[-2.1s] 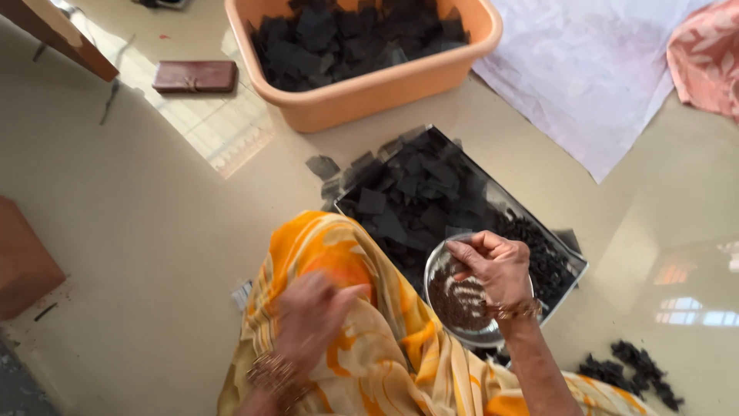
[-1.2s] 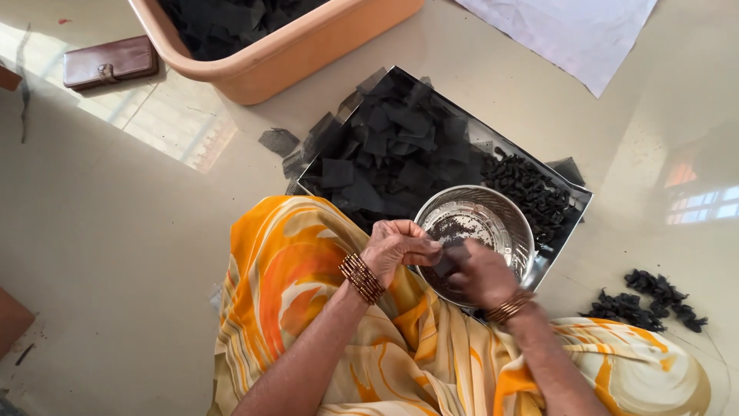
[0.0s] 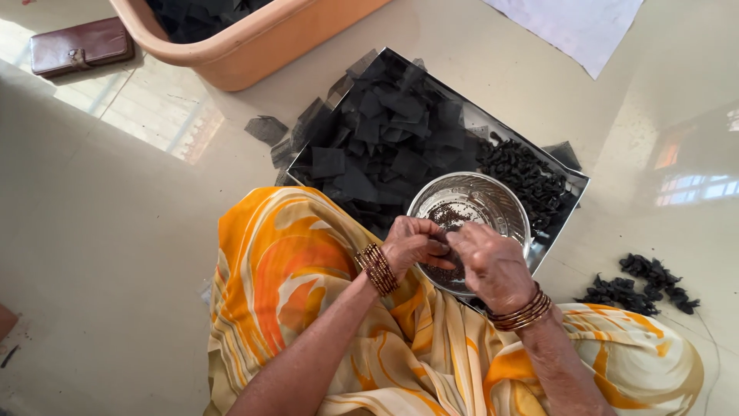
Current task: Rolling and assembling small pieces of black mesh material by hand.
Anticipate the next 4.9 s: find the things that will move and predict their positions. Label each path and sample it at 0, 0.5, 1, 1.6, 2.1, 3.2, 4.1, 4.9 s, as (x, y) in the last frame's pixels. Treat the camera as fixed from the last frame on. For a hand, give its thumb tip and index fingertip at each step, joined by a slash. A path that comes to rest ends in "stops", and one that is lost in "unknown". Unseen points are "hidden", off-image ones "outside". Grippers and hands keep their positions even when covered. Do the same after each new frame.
black mesh piece: (449, 245) (457, 250) (451, 250) (446, 248) (432, 241) (432, 243) (442, 246) (440, 252)
left hand: (440, 243)/(448, 241) (441, 247)/(445, 242) (436, 248)/(440, 242) (429, 245)/(441, 237) (416, 229)/(426, 224) (415, 237)/(424, 230) (427, 244)/(429, 236) (429, 244)/(425, 242)
right hand: (467, 255)/(451, 235) (471, 241)/(465, 246) (466, 243)/(462, 243) (457, 243)/(453, 240) (442, 226)/(441, 229) (462, 260)/(459, 265) (457, 244)/(451, 246) (449, 251)/(448, 248)

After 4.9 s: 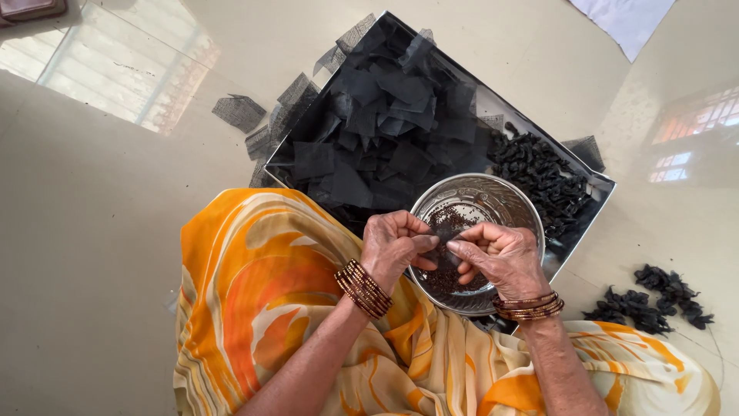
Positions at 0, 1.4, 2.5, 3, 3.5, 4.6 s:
black mesh piece: (445, 245) (442, 245) (443, 238) (444, 238) (443, 242) (461, 258)
left hand: (434, 236)/(429, 234) (431, 239)/(429, 236) (435, 241)/(437, 236) (432, 240)/(434, 236) (431, 242)/(434, 231) (454, 250)/(458, 248)
right hand: (456, 245)/(454, 240) (455, 245)/(452, 245) (446, 249)/(443, 242) (453, 248)/(446, 239) (452, 246)/(446, 244) (462, 261)/(461, 254)

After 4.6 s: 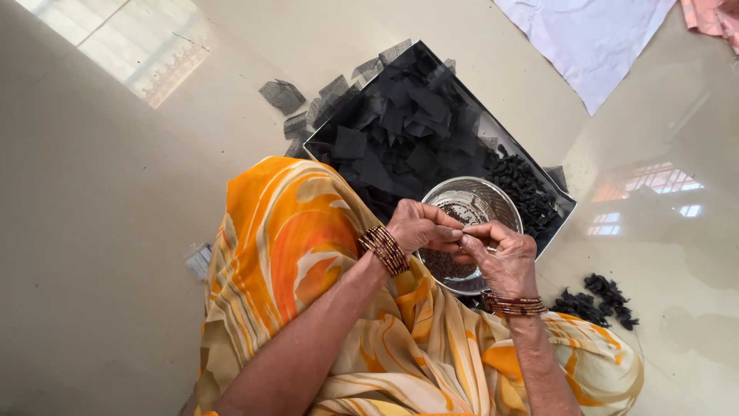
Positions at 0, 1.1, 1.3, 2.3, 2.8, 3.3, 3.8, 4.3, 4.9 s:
black mesh piece: (462, 237) (477, 246) (477, 251) (479, 258) (474, 256) (485, 278) (484, 266) (487, 277) (496, 272)
left hand: (455, 230)/(459, 229) (465, 248)/(465, 244) (466, 253)/(463, 247) (473, 257)/(473, 250) (468, 258)/(473, 243) (481, 279)/(488, 267) (483, 266)/(479, 251) (481, 282)/(494, 272) (483, 277)/(495, 270)
right hand: (464, 239)/(463, 233) (488, 249)/(487, 236) (489, 254)/(487, 243) (480, 259)/(482, 255) (475, 293)/(472, 254) (493, 279)/(486, 280) (499, 305)/(489, 260) (494, 276)/(488, 289) (510, 269)/(499, 284)

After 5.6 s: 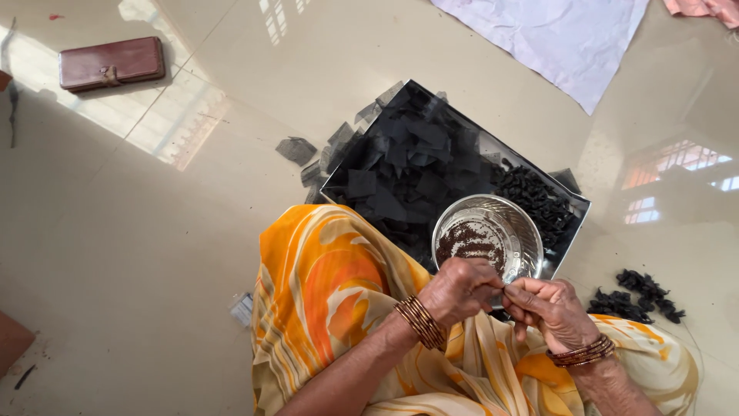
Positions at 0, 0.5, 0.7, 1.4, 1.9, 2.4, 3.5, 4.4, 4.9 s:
black mesh piece: (503, 290) (498, 311) (500, 306) (507, 293) (502, 275) (508, 279) (497, 258) (497, 270) (504, 262)
left hand: (494, 297)/(498, 294) (492, 304)/(496, 302) (494, 301)/(494, 301) (493, 297)/(495, 294) (494, 282)/(496, 278) (499, 288)/(495, 277) (483, 253)/(487, 258) (491, 273)/(493, 272) (494, 259)/(493, 263)
right hand: (515, 289)/(507, 301) (502, 312)/(508, 310) (505, 308)/(511, 308) (512, 298)/(510, 308) (515, 296)/(508, 272) (505, 274)/(504, 283) (505, 258)/(502, 271) (495, 275)/(492, 278) (506, 267)/(513, 256)

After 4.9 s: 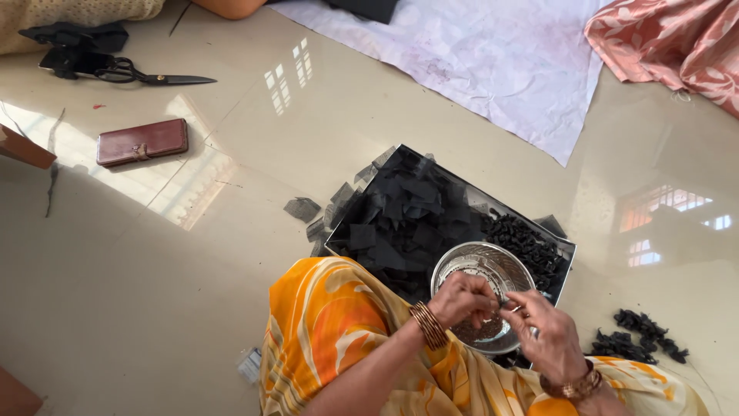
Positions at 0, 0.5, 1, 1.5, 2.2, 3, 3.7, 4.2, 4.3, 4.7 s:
black mesh piece: (502, 305) (502, 334) (502, 329) (492, 323) (488, 279) (496, 209) hidden hidden hidden hidden
black mesh piece: hidden hidden hidden hidden hidden hidden (378, 228) (412, 231) stops
left hand: (492, 303)/(492, 307) (491, 332)/(496, 332) (490, 331)/(494, 331) (485, 322)/(485, 326) (477, 281)/(477, 278) (375, 234)/(366, 216) (374, 222)/(370, 221) (409, 228)/(408, 221) (408, 227)/(406, 223) (404, 233)/(408, 213)
right hand: (505, 311)/(510, 299) (528, 353)/(507, 329) (505, 328)/(513, 346) (496, 322)/(495, 331) (488, 281)/(490, 289) (503, 213)/(509, 226) (493, 295)/(493, 291) (463, 317)/(457, 303) (465, 315)/(452, 310) (462, 320)/(450, 313)

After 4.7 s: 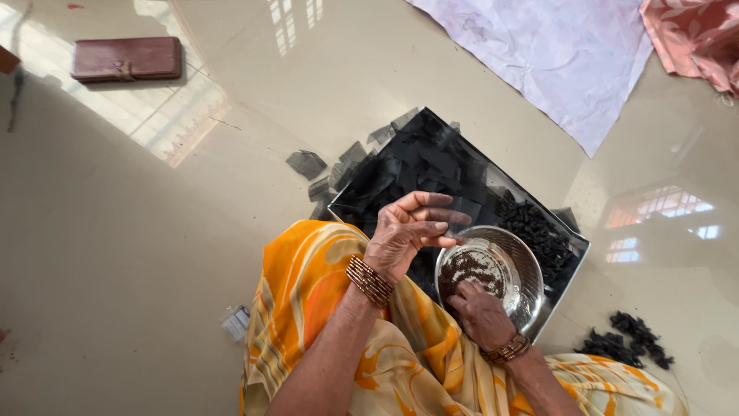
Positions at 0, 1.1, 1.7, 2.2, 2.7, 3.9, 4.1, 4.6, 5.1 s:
black mesh piece: (450, 217) (490, 262) (499, 268) (495, 272) (487, 275) (470, 273) (473, 278) (479, 283) (481, 279)
left hand: (439, 224)/(445, 200) (477, 256)/(484, 246) (477, 243)/(494, 256) (485, 272)/(487, 246) (477, 267)/(475, 266) (462, 257)/(465, 257) (471, 269)/(475, 269) (476, 268)/(479, 266) (472, 263)/(474, 261)
right hand: (464, 308)/(452, 300) (513, 265)/(511, 259) (512, 276)/(513, 264) (523, 276)/(510, 271) (504, 267)/(500, 261) (494, 280)/(496, 286) (490, 269)/(485, 275) (508, 288)/(508, 286) (509, 279)/(494, 278)

